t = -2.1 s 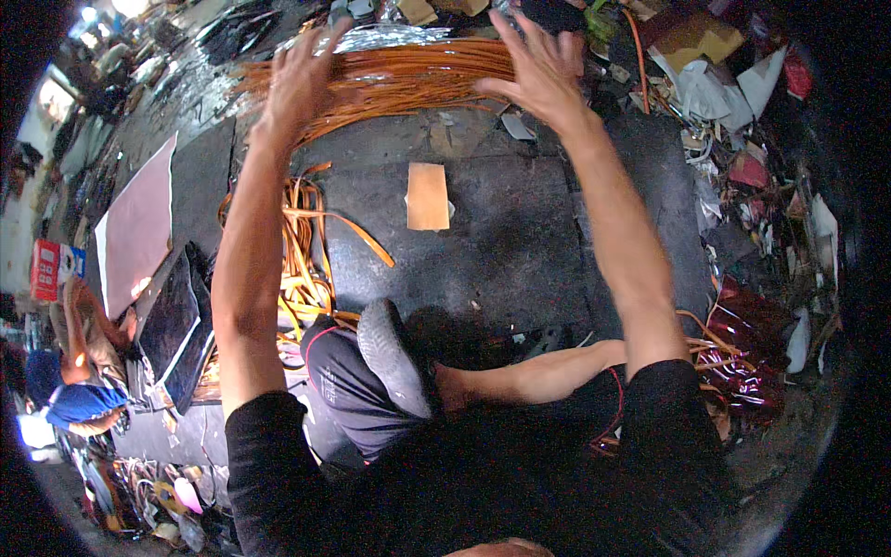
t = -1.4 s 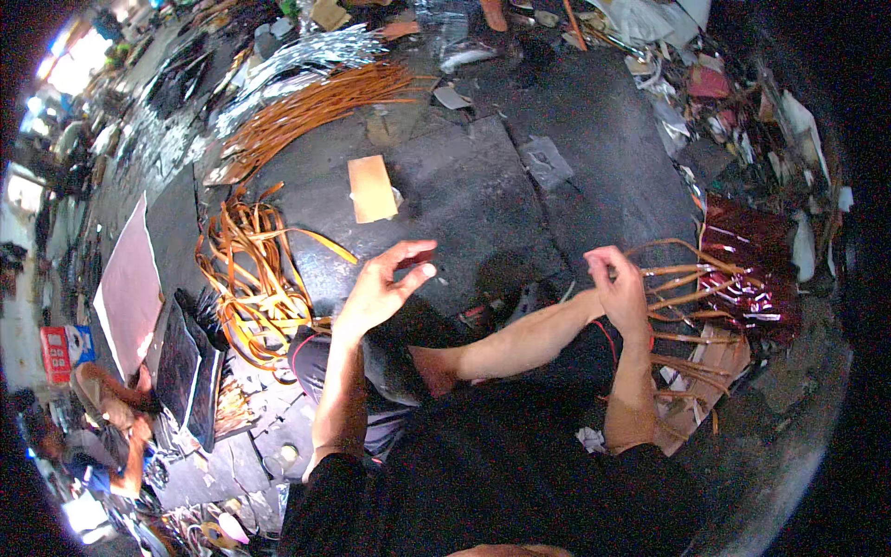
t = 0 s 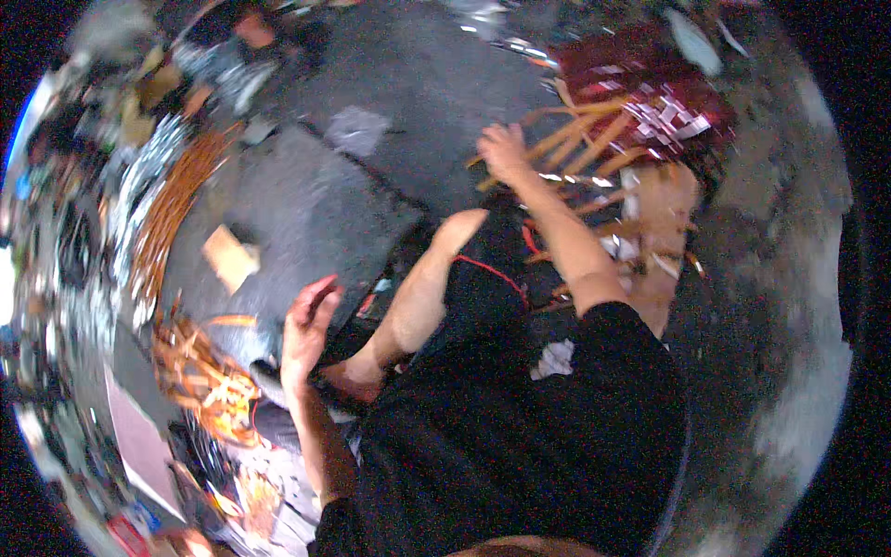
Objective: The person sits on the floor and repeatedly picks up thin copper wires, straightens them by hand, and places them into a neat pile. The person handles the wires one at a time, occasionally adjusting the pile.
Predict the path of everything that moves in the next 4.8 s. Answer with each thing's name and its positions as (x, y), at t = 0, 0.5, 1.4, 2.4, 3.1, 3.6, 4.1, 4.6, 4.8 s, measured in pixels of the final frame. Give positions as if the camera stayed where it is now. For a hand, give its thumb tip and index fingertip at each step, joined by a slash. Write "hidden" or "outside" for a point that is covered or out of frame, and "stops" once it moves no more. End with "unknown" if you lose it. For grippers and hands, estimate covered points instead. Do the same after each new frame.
thin orange strip: (512, 134) (279, 269) (222, 341) (245, 352) (265, 343) (281, 321) (312, 273) stops
left hand: (336, 296)/(336, 279) (283, 274)/(284, 261) (190, 359)/(193, 345) (144, 406)/(141, 394) (139, 395)/(143, 387) (149, 390)/(154, 381) (206, 367)/(200, 358) (206, 333)/(205, 322) (244, 339)/(247, 333)
right hand: (485, 154)/(482, 147) (301, 263)/(290, 249) (216, 353)/(210, 341) (290, 346)/(278, 341) (333, 330)/(327, 326) (353, 295)/(347, 285) (495, 151)/(492, 148) (500, 159)/(499, 154) (509, 166)/(506, 160)

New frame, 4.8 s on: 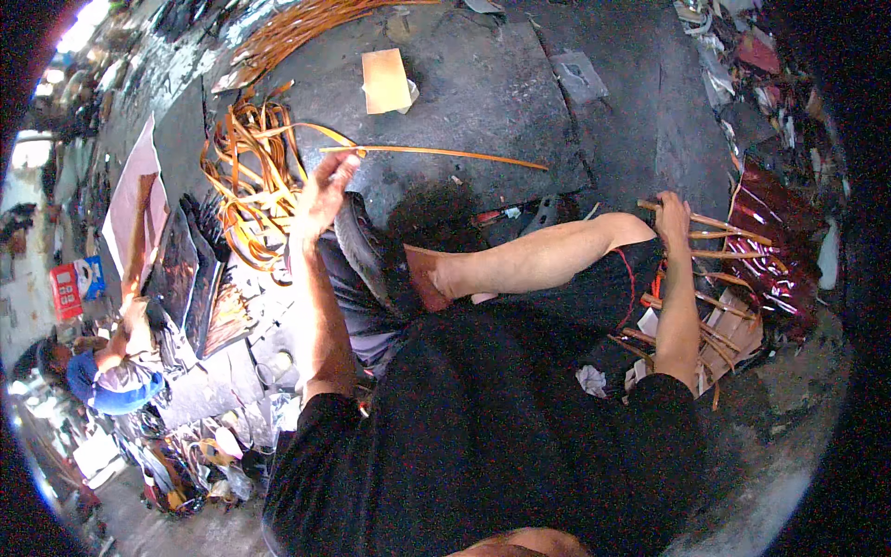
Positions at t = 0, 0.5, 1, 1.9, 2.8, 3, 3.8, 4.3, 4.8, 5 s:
thin orange strip: (703, 219) (703, 192) (540, 142) (467, 134) (414, 149) (413, 157) (419, 171) (408, 185) (414, 205) (432, 208)
left hand: (351, 163)/(353, 160) (377, 151)/(365, 133) (488, 127)/(485, 131) (414, 131)/(426, 122) (201, 155)/(214, 137) (196, 155)/(208, 140) (190, 162)/(199, 150) (187, 173)/(196, 167) (482, 198)/(476, 170) (505, 195)/(499, 186)
right hand: (660, 204)/(661, 197) (655, 161)/(660, 157) (529, 150)/(531, 137) (436, 148)/(451, 129) (490, 179)/(504, 165) (508, 190)/(519, 179) (549, 211)/(560, 202) (551, 222)/(558, 210) (519, 199)/(528, 182) (527, 195)/(563, 158)

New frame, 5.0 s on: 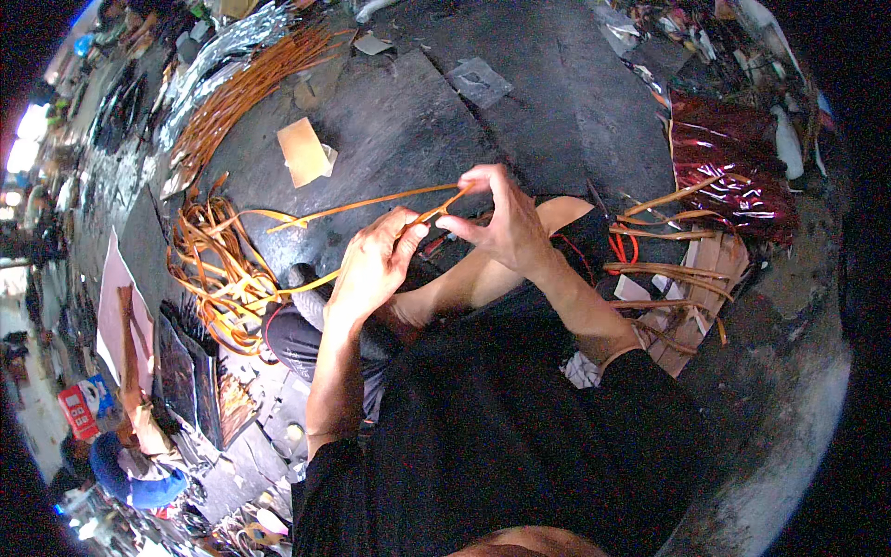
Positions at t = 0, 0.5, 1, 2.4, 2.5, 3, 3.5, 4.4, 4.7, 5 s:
thin orange strip: (355, 266) (402, 196) (416, 218) (379, 190) (389, 187) stops
thin orange strip: (510, 180) (510, 180) (510, 180) (510, 180) (510, 180) (552, 182) (422, 193) (345, 217) (321, 220) (311, 232)
left hand: (422, 230)/(417, 222) (391, 207)/(384, 205) (404, 228)/(398, 222) (264, 235)/(266, 229) (270, 240)/(264, 222) (334, 243)/(330, 224) (398, 194)/(396, 181) (301, 223)/(321, 206) (254, 229)/(268, 212) (201, 240)/(209, 224)
right hand: (443, 222)/(465, 175) (430, 224)/(432, 203) (442, 230)/(433, 193) (502, 159)/(499, 152) (512, 137)/(506, 126) (558, 139)/(570, 133) (429, 205)/(433, 175) (337, 228)/(338, 209) (341, 238)/(342, 221) (355, 247)/(355, 231)

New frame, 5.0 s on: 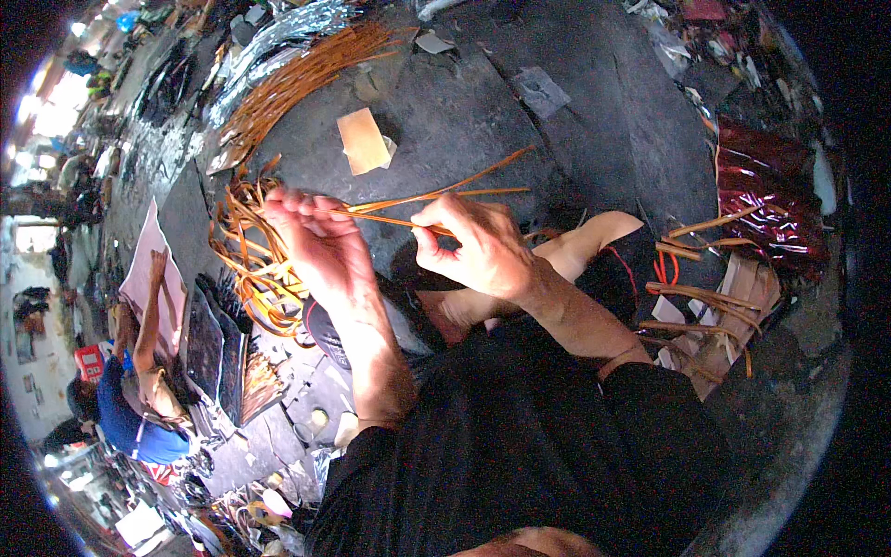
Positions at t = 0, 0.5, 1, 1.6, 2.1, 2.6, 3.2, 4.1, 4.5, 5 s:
thin orange strip: (379, 219) (362, 231) (361, 249) (365, 263) (408, 194) (427, 198) stops
thin orange strip: hidden hidden hidden (496, 292) (515, 246) (505, 250) (442, 204) (429, 201) (397, 210) (356, 223)
left hand: (262, 214)/(273, 199) (199, 237)/(202, 227) (177, 248)/(181, 247) (171, 279)/(175, 276) (242, 242)/(241, 238) (291, 227)/(291, 217) (422, 198)/(424, 188) (405, 197)/(412, 181) (350, 205)/(368, 191) (213, 215)/(229, 199)
right hand: (420, 238)/(424, 222) (459, 249)/(461, 235) (479, 261)/(482, 253) (495, 260)/(500, 252) (527, 181)/(526, 168) (470, 278)/(466, 272) (457, 212)/(451, 200) (441, 210)/(446, 195) (393, 221)/(404, 202) (407, 241)/(404, 227)

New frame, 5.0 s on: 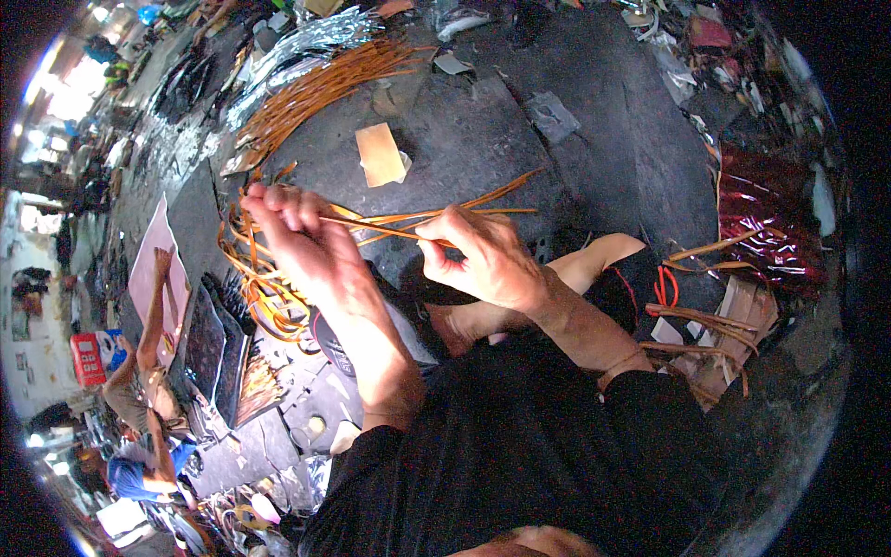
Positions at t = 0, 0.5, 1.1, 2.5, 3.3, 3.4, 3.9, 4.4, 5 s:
thin orange strip: (379, 228) (365, 230) (373, 251) (429, 217) stops
thin orange strip: (710, 246) (710, 246) (710, 246) (719, 242) (469, 202) (461, 204) (410, 223) (375, 242) (377, 258)
left hand: (240, 207)/(257, 194) (200, 212)/(204, 210) (183, 244)/(187, 252) (300, 214)/(298, 201) (438, 200)/(440, 181) (427, 205)/(431, 184) (312, 221)/(331, 211) (211, 257)/(217, 247) (198, 260)/(203, 255)
right hand: (427, 249)/(426, 235) (468, 252)/(469, 241) (511, 260)/(517, 249) (693, 238)/(692, 232) (462, 218)/(464, 191) (457, 221)/(459, 199) (441, 236)/(445, 223) (483, 251)/(489, 240) (516, 267)/(517, 257)

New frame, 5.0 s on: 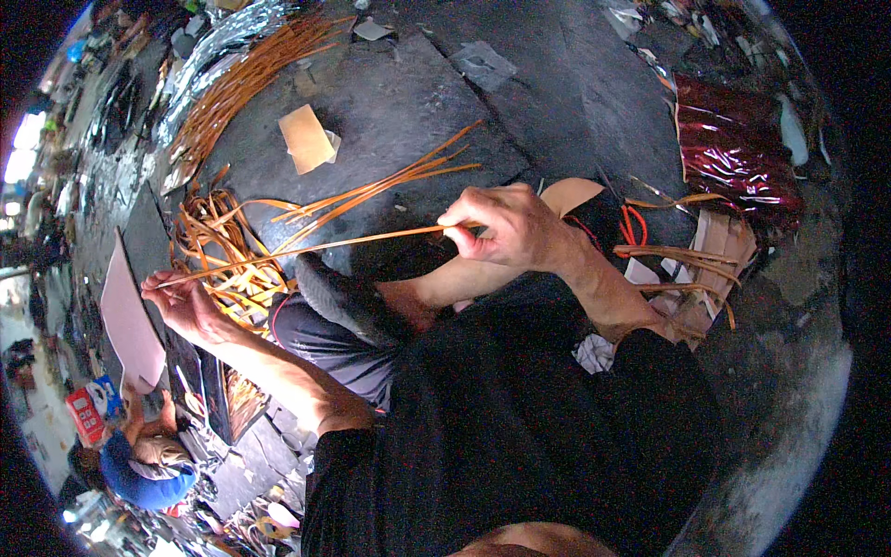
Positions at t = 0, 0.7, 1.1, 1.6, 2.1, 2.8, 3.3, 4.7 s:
thin orange strip: (317, 248) (378, 151) stops
thin orange strip: (685, 199) (685, 199) (675, 205) (552, 114) (400, 156) (333, 205) (328, 224) (351, 285)
left hand: (146, 293)/(149, 287) (210, 255)/(223, 234) (238, 226)/(240, 213) (415, 165)/(417, 140) (369, 169)/(371, 146) (215, 225)/(226, 204) (161, 270)/(167, 254) (413, 253)/(410, 238)
right hand: (457, 235)/(455, 224) (565, 125)/(567, 110) (643, 205)/(639, 198) (557, 126)/(544, 111) (399, 182)/(394, 152) (400, 215)/(399, 199) (438, 221)/(439, 208) (433, 249)/(434, 235)

